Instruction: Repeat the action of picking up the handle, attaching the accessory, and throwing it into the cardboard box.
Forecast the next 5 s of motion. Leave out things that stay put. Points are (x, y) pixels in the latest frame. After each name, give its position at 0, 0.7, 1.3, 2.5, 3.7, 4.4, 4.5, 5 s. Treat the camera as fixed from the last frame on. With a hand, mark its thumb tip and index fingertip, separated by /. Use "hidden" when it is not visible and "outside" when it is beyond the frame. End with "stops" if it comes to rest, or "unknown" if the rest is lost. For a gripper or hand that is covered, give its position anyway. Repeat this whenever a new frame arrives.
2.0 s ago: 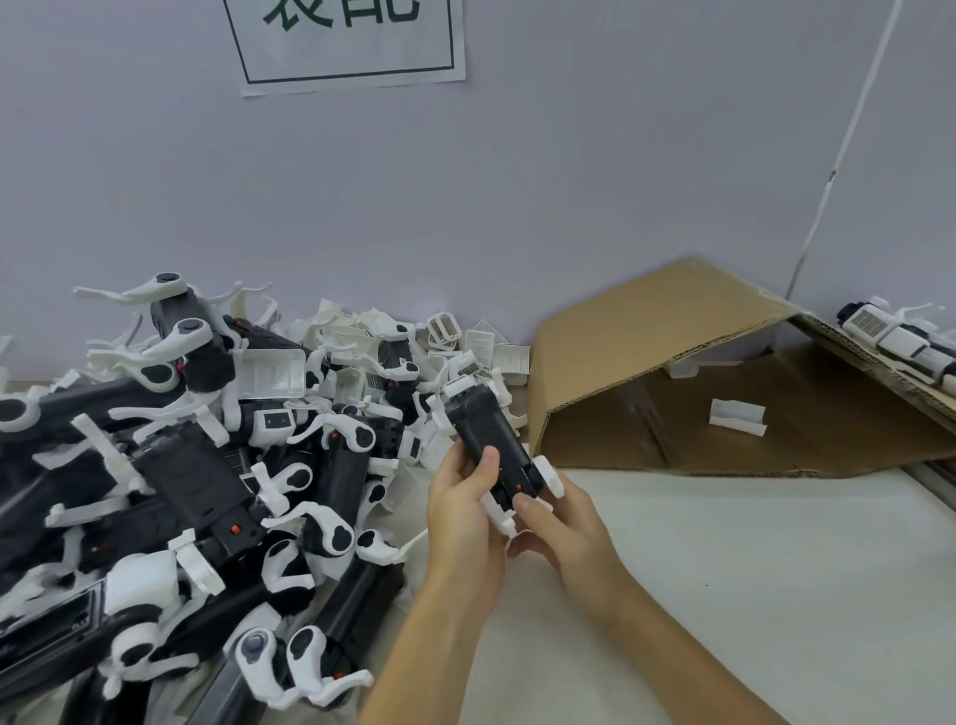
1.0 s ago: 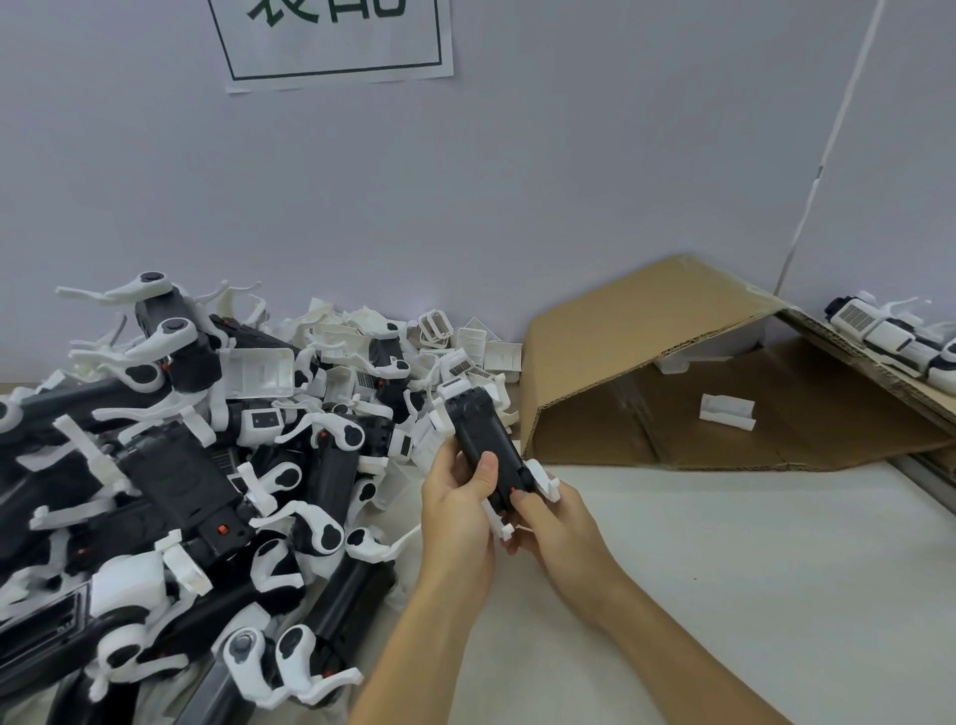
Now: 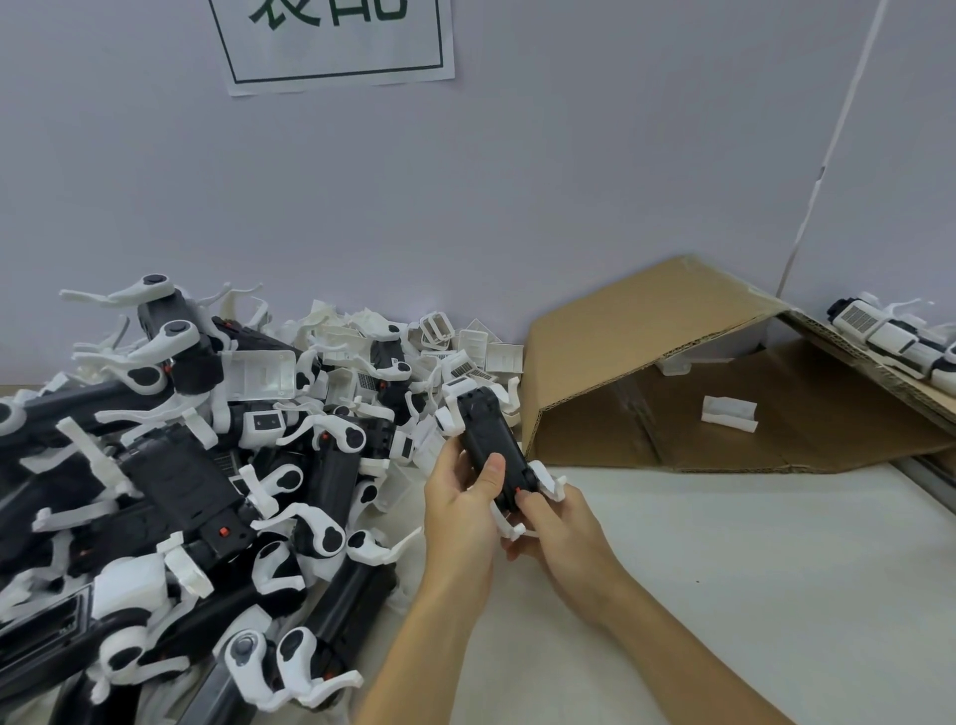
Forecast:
black toy body with white legs: (493, 444) (478, 457) (459, 451) (480, 470) (489, 470) (501, 470) stops
white grille cover: hidden hidden hidden (557, 425) (492, 464) (503, 478) stops
left hand: (496, 451)/(504, 432) (455, 433)/(486, 446) (448, 434)/(469, 437) (469, 444)/(485, 444) (501, 448)/(501, 426) (495, 446)/(511, 431) (491, 436)/(514, 434) (484, 439)/(513, 446)
right hand: (511, 490)/(490, 491) (552, 462)/(515, 443) (473, 438)/(476, 451) (572, 412)/(542, 408) (507, 448)/(485, 443) (506, 439)/(476, 449) stops

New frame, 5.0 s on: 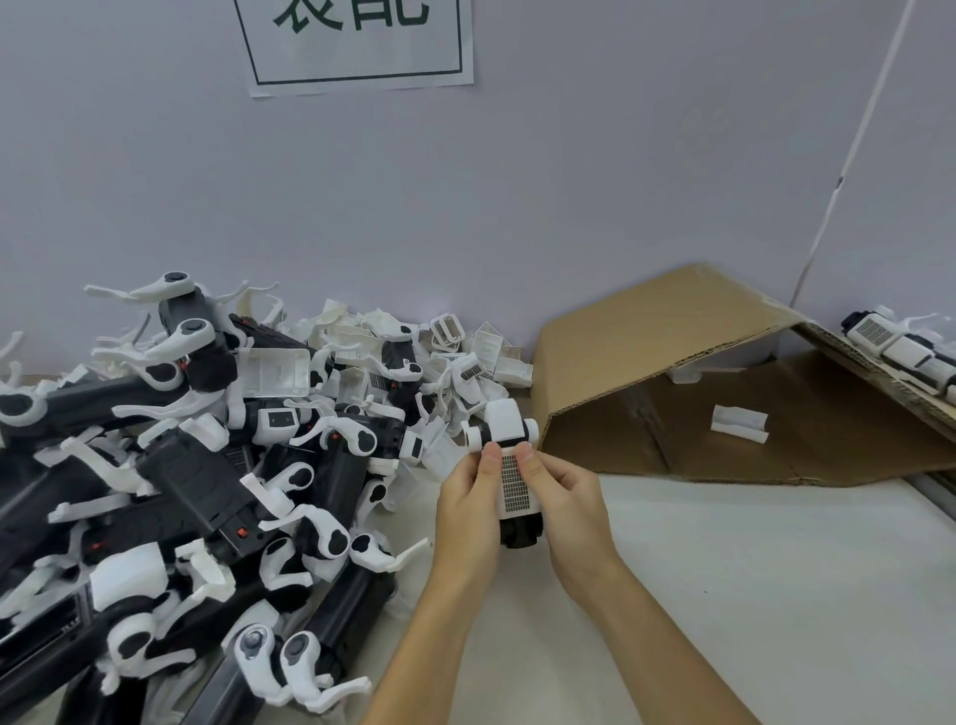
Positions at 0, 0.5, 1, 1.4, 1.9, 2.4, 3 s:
black toy body with white legs: (512, 477) (518, 476) (517, 466) (513, 474) (492, 429) (516, 427) (621, 241)
white grille cover: (514, 483) (519, 481) (515, 464) (513, 478) (496, 429) (519, 424) hidden
left hand: (495, 442)/(523, 450) (511, 449)/(532, 455) (522, 467)/(532, 440) (495, 454)/(522, 454) (491, 447)/(489, 414) (487, 449)/(498, 422) (447, 455)/(455, 433)
right hand: (517, 444)/(492, 451) (530, 434)/(493, 460) (523, 457)/(504, 444) (521, 450)/(505, 449) (504, 471)/(511, 429) (505, 459)/(515, 444) (637, 232)/(594, 243)

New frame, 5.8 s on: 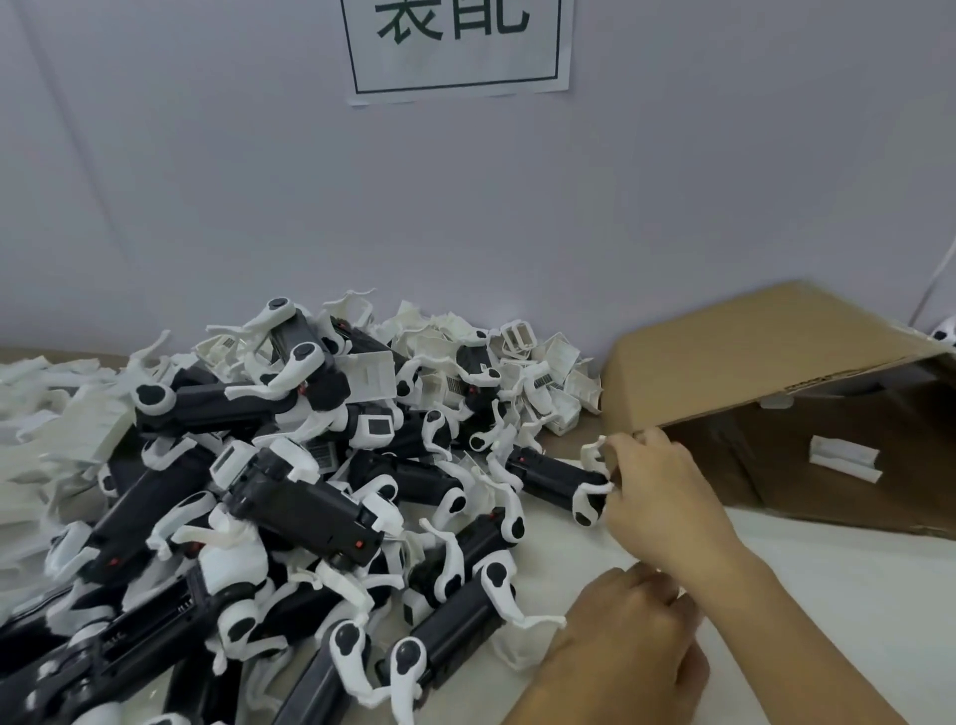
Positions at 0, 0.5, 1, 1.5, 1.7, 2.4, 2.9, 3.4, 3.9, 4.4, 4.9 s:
black toy body with white legs: (453, 628) (453, 629) (523, 534) (639, 422) (609, 439) (572, 412) (569, 421) (558, 417) (574, 426) (605, 434) (612, 432)

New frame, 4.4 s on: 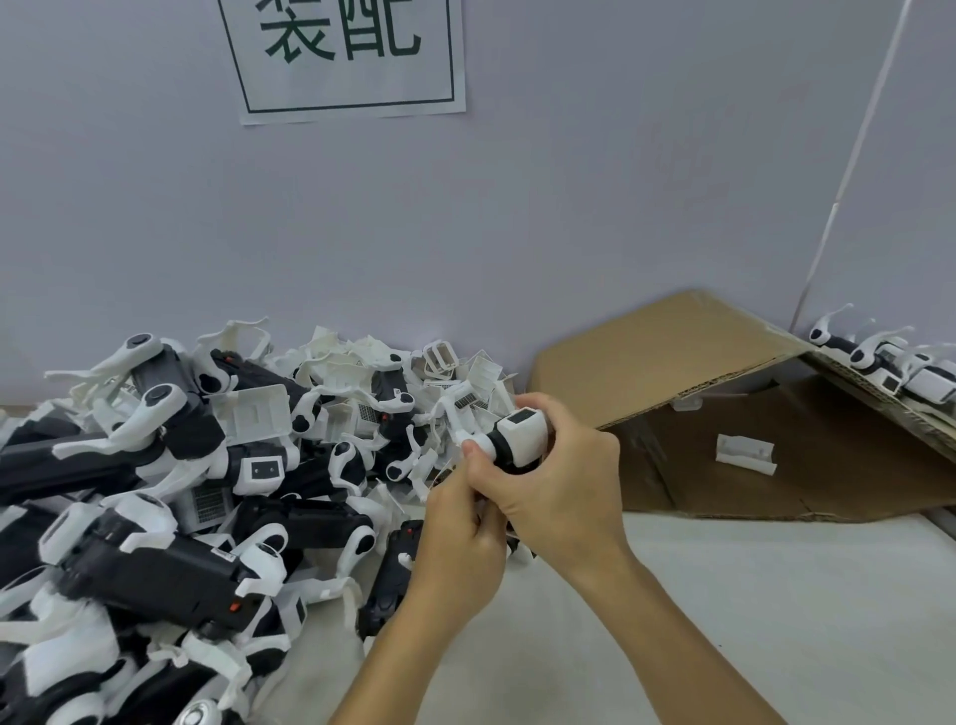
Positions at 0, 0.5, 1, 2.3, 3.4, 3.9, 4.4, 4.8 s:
black toy body with white legs: (502, 456) (507, 453) (456, 432) (441, 432) (448, 438) (449, 440) (415, 445) (393, 440)
left hand: (486, 482)/(524, 447) (500, 494)/(530, 469) (447, 441)/(445, 425) (404, 427)/(446, 413) (409, 428)/(448, 415) (417, 427)/(445, 416) (448, 409)/(458, 438) (406, 422)/(407, 424)
right hand: (465, 445)/(499, 407) (460, 438)/(506, 385) (473, 431)/(494, 381) (452, 475)/(453, 447) (456, 499)/(448, 448) (470, 480)/(459, 447) (519, 447)/(502, 436) (495, 446)/(462, 439)

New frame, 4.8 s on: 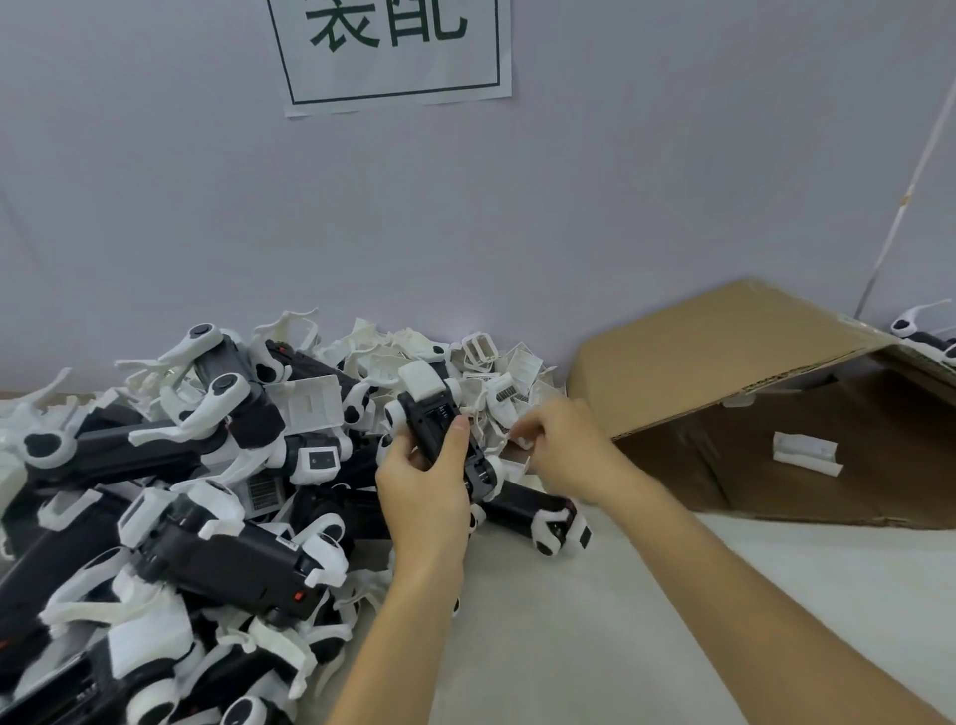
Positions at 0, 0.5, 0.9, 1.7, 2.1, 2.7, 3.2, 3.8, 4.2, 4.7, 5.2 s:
black toy body with white legs: (445, 432) (451, 431) (452, 434) (496, 433) (532, 440) (525, 442) (514, 441) (504, 440) stops
white grille cover: hidden hidden hidden (575, 456) (556, 446) (534, 457) (517, 447) (506, 449) (505, 446) stops
left hand: (458, 415)/(458, 417) (467, 416)/(467, 421) (468, 418)/(470, 418) (490, 434)/(504, 403) (518, 435)/(528, 421) (484, 412)/(515, 410) (510, 423)/(532, 413) (482, 411)/(527, 425) (489, 410)/(525, 415) (505, 429)/(524, 412) (497, 432)/(518, 407)
right hand: (543, 440)/(508, 432) (536, 458)/(513, 464) (547, 457)/(527, 470) (567, 461)/(553, 404) (518, 444)/(553, 374) (485, 440)/(552, 377) (525, 415)/(544, 427) (504, 403)/(478, 437) (504, 402)/(478, 438) (513, 422)/(489, 422) (511, 426)/(487, 419)

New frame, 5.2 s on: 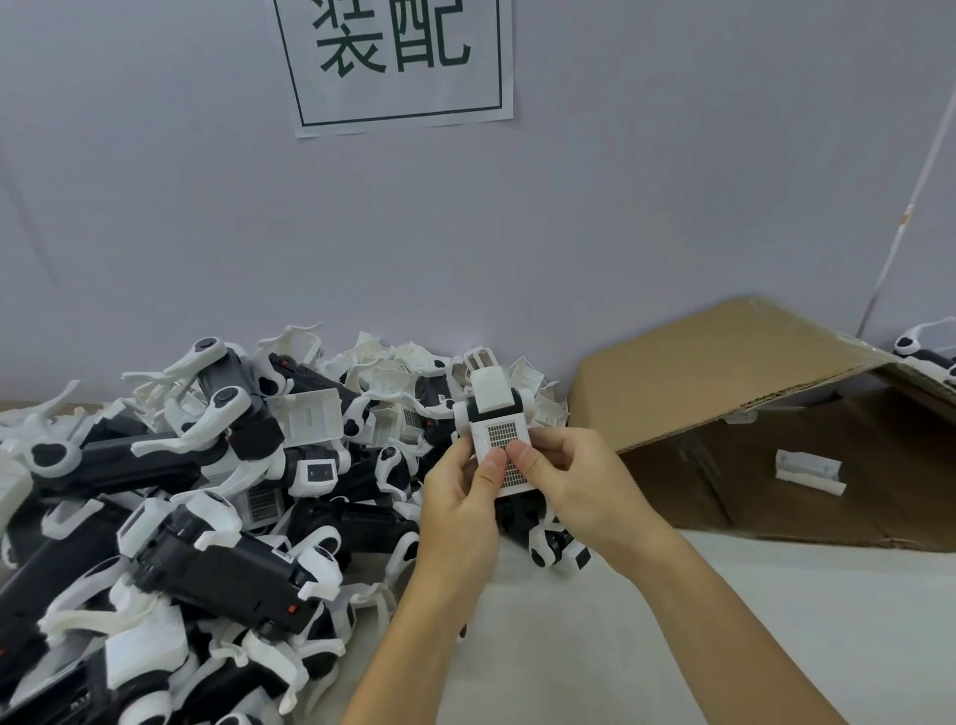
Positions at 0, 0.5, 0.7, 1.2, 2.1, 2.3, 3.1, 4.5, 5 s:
black toy body with white legs: (502, 448) (475, 440) (463, 443) (483, 433) (487, 420) (488, 427) hidden hidden hidden
white grille cover: (503, 454) (460, 438) (458, 440) (455, 445) hidden hidden hidden hidden hidden
black toy body with white legs: (538, 532) (538, 532) (538, 532) (538, 532) (538, 532) (538, 532) (538, 532) (555, 477) (430, 450)
left hand: (494, 447)/(515, 422) (470, 430)/(501, 438) (454, 424)/(475, 428) (503, 456)/(476, 399) (460, 427)/(484, 415) (468, 426)/(479, 419) (483, 441)/(499, 416) (593, 512)/(558, 491) (425, 427)/(442, 430)
right hand: (507, 441)/(484, 434) (483, 437)/(497, 475) (516, 418)/(480, 437) (548, 414)/(512, 419) (510, 466)/(503, 439) (512, 444)/(506, 458) (574, 428)/(564, 417) (604, 372)/(582, 382) (525, 508)/(507, 489)

